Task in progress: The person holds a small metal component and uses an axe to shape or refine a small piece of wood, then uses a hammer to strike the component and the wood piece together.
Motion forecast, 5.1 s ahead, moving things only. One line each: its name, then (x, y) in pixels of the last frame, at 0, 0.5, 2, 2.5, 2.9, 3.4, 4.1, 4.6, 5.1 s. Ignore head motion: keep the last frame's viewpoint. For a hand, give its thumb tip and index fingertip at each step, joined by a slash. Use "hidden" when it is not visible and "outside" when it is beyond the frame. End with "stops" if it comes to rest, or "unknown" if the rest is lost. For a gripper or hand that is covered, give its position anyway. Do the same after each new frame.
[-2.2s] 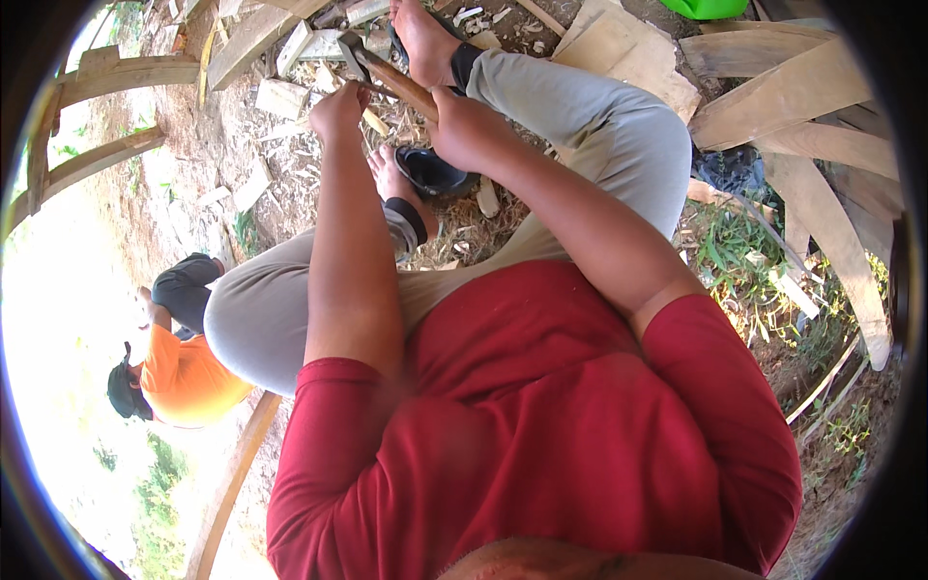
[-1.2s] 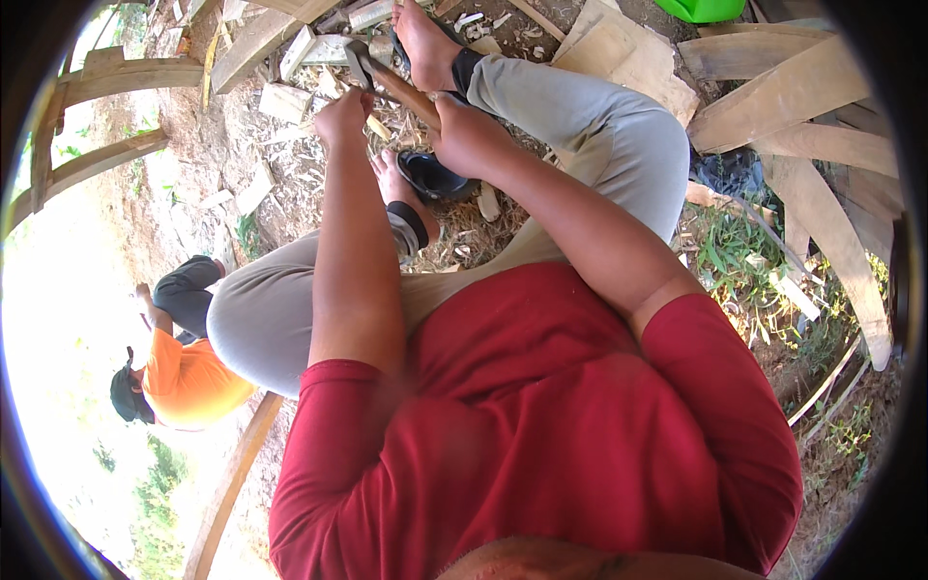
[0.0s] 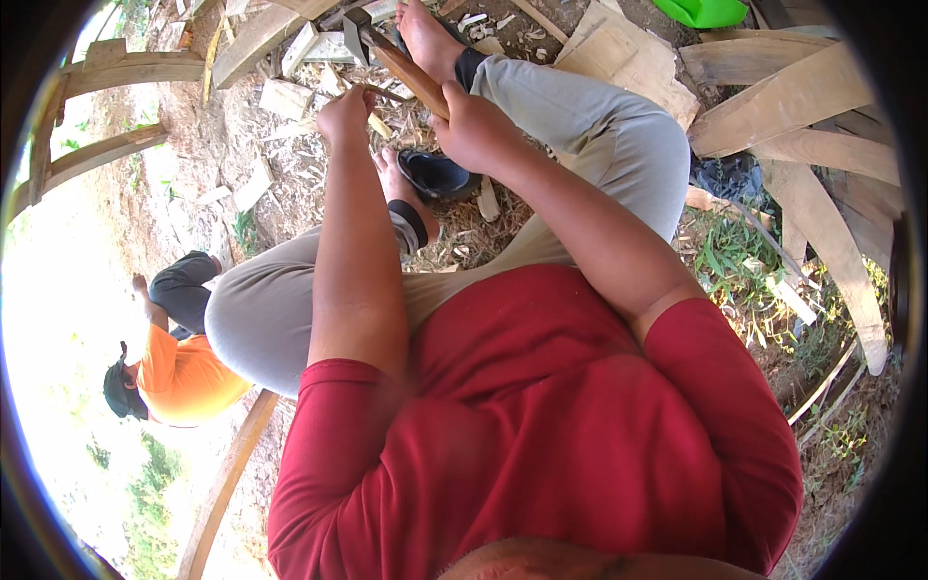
wooden-handled axe: (405, 70) (398, 86) (636, 9) (625, 16) outside outside (546, 27) outside (581, 6)
short wooden hammer handle with a sticker: (377, 91) (376, 91) (422, 80) (512, 79) (483, 90) (350, 111) (443, 98) (322, 145) (334, 100)
left hand: (362, 87)/(363, 94) (363, 89)/(365, 94) (258, 78)/(263, 54) (358, 63)/(372, 37) (374, 156)/(345, 53) (127, 217)/(129, 94) (348, 104)/(335, 62) (241, 71)/(268, 45) (281, 58)/(296, 36)
right hand: (437, 122)/(450, 105) (437, 129)/(448, 112) (597, 103)/(605, 62) (591, 151)/(615, 106) (575, 139)/(609, 97) (575, 176)/(606, 87) (523, 166)/(519, 117) (594, 120)/(588, 87) (569, 120)/(553, 96)

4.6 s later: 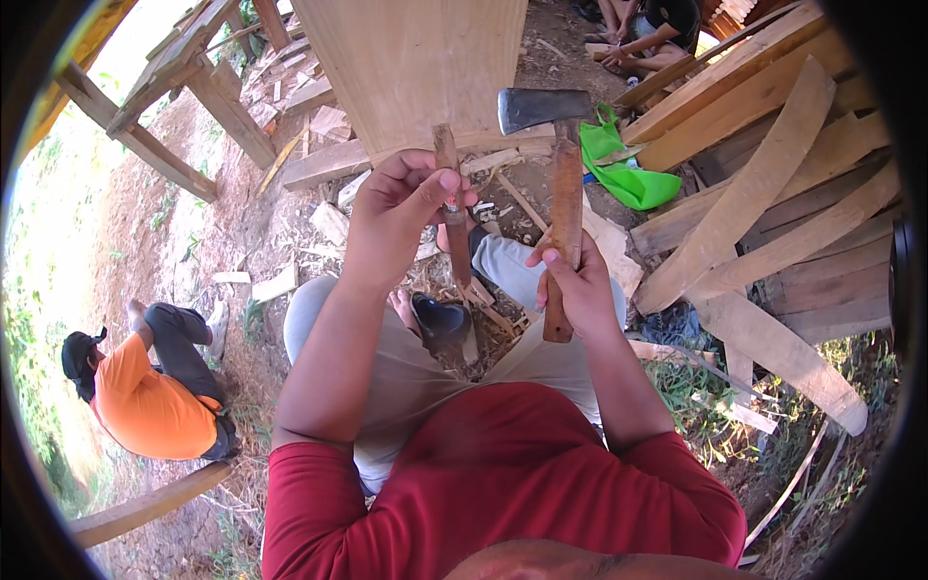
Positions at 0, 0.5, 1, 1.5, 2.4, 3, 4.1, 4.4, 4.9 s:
wooden-handled axe: (567, 186) (547, 190) (484, 248) (450, 235) stops
short wooden hammer handle with a sticker: (454, 212) (428, 214) (396, 244) (418, 237) stops
left hand: (447, 172)/(447, 170) (417, 179)/(419, 173) (398, 231)/(392, 228) (418, 235)/(407, 231) (415, 226)/(412, 226) stops
right hand: (549, 248)/(548, 235) (536, 245)/(531, 237) (482, 272)/(485, 274) (457, 264)/(469, 259) (455, 261)/(467, 261) (458, 265)/(469, 260) (453, 261)/(465, 256) stops

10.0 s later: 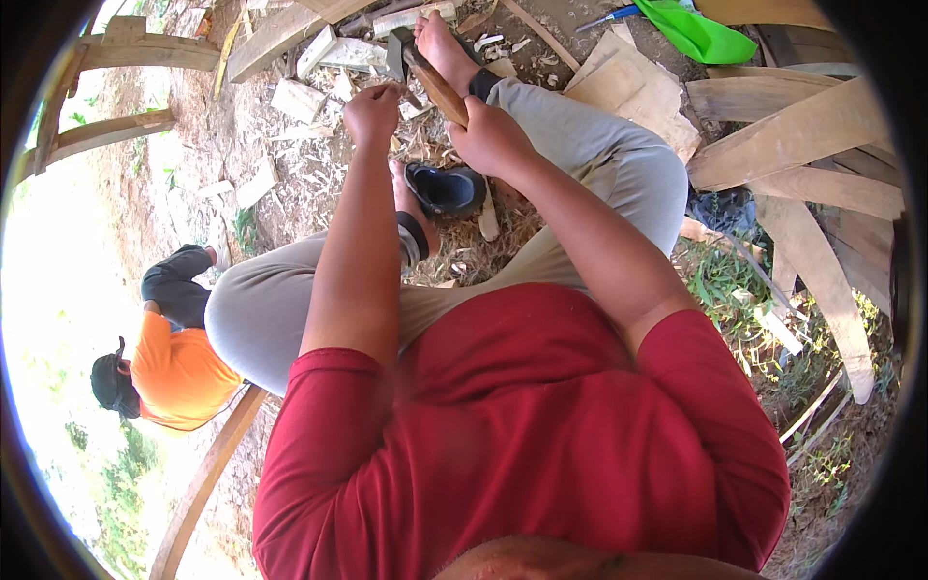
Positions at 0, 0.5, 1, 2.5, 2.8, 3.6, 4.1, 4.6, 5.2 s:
wooden-handled axe: (438, 88) (448, 83) (501, 137) (545, 86) (692, 85) (681, 187) stops
short wooden hammer handle with a sticker: (406, 93) (401, 92) (400, 95) (393, 63) (396, 71) (242, 99) (140, 255) (131, 304) (217, 212)
small metal hammer head: hidden hidden hidden hidden hidden hidden hidden (635, 186) (705, 170)
left hand: (396, 87)/(392, 90) (391, 90)/(386, 91) (395, 92)/(386, 89) (404, 91)/(389, 75) (396, 87)/(390, 83) (236, 115)/(231, 115) (144, 260)/(144, 255) (135, 306)/(139, 301) (224, 243)/(238, 240)
right hand: (453, 128)/(470, 117) (461, 127)/(478, 116) (505, 167)/(516, 168) (548, 123)/(554, 127) (697, 128)/(712, 121) (622, 203)/(631, 194) (607, 210)/(616, 190) (623, 212)/(630, 197) (660, 164)/(658, 166)

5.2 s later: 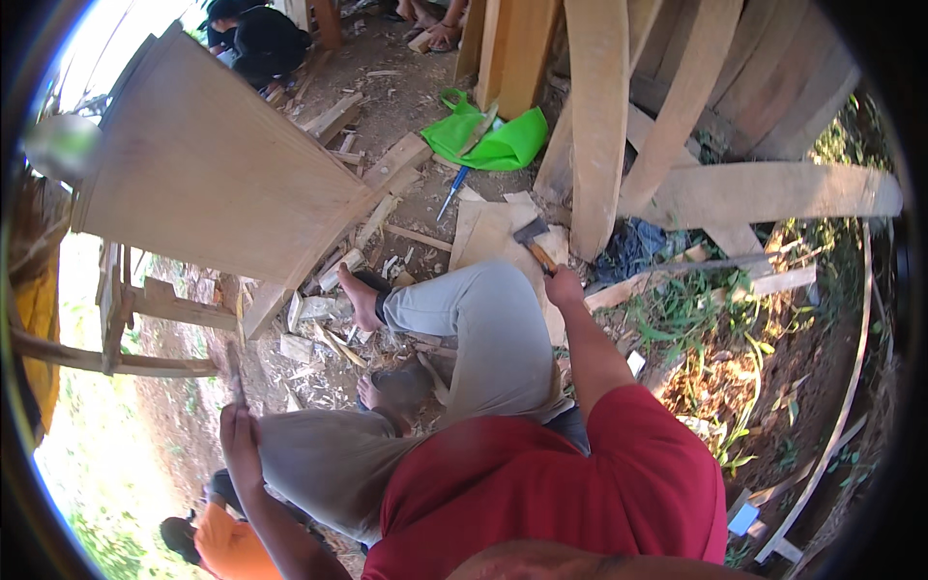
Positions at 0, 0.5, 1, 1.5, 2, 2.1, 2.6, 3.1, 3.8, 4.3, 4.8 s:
short wooden hammer handle with a sticker: (238, 394) (305, 289) (330, 337) (320, 354) (316, 357) (315, 357) (308, 357) (314, 360) (337, 382) (348, 399) (348, 402)
small metal hammer head: (520, 259) (458, 170) (355, 264) (325, 287) (316, 284) (314, 285) (301, 303) (316, 303) (353, 331) (331, 378) (334, 385)
left hand: (242, 408)/(249, 408) (309, 301)/(320, 310) (327, 349)/(331, 349) (319, 368)/(322, 369) (314, 373)/(318, 377) (312, 373)/(318, 379) (305, 372)/(311, 377) (311, 378)/(319, 377) (331, 393)/(343, 400) (343, 408)/(355, 408) (346, 412)/(351, 407)
right hand: (550, 271)/(553, 273) (468, 192)/(452, 176) (375, 268)/(342, 262) (348, 307)/(324, 278) (339, 314)/(324, 277) (338, 315)/(322, 278) (324, 328)/(300, 301) (340, 324)/(317, 302) (254, 299)/(268, 270) (268, 396)/(276, 334) (266, 403)/(280, 346)

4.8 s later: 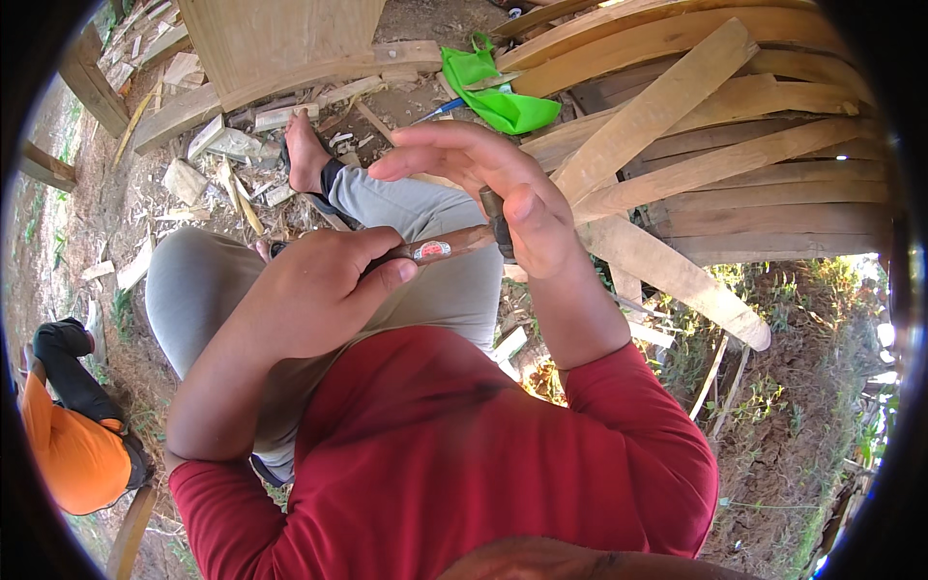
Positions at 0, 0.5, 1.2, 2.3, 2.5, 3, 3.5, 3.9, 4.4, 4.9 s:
wooden-handled axe: hidden hidden (470, 217) (540, 177) (589, 158) (395, 158) (341, 188) (317, 166) (328, 159) (323, 181)
short wooden hammer handle with a sticker: (406, 255) (410, 248) (292, 227) (294, 180) (282, 159) (253, 195) (266, 206) (268, 188) (271, 190) hidden
small metal hammer head: (497, 222) (502, 216) (316, 163) (314, 164) (299, 137) (249, 183) (266, 195) (270, 174) stops
left hand: (408, 267)/(390, 264) (413, 258)/(396, 261) (295, 240)/(303, 241) (285, 185)/(295, 159) (286, 173)/(284, 159) (279, 177)/(278, 172) (276, 199)/(276, 196) (274, 185)/(272, 189) stops
right hand: (557, 200)/(401, 131) (620, 166)/(469, 86) (481, 261)/(488, 257) (527, 212)/(525, 219) (556, 182)/(554, 177) (404, 220)/(404, 215) (346, 211)/(359, 206) (315, 190)/(324, 178) (317, 179)/(331, 169) (327, 200)/(339, 188)

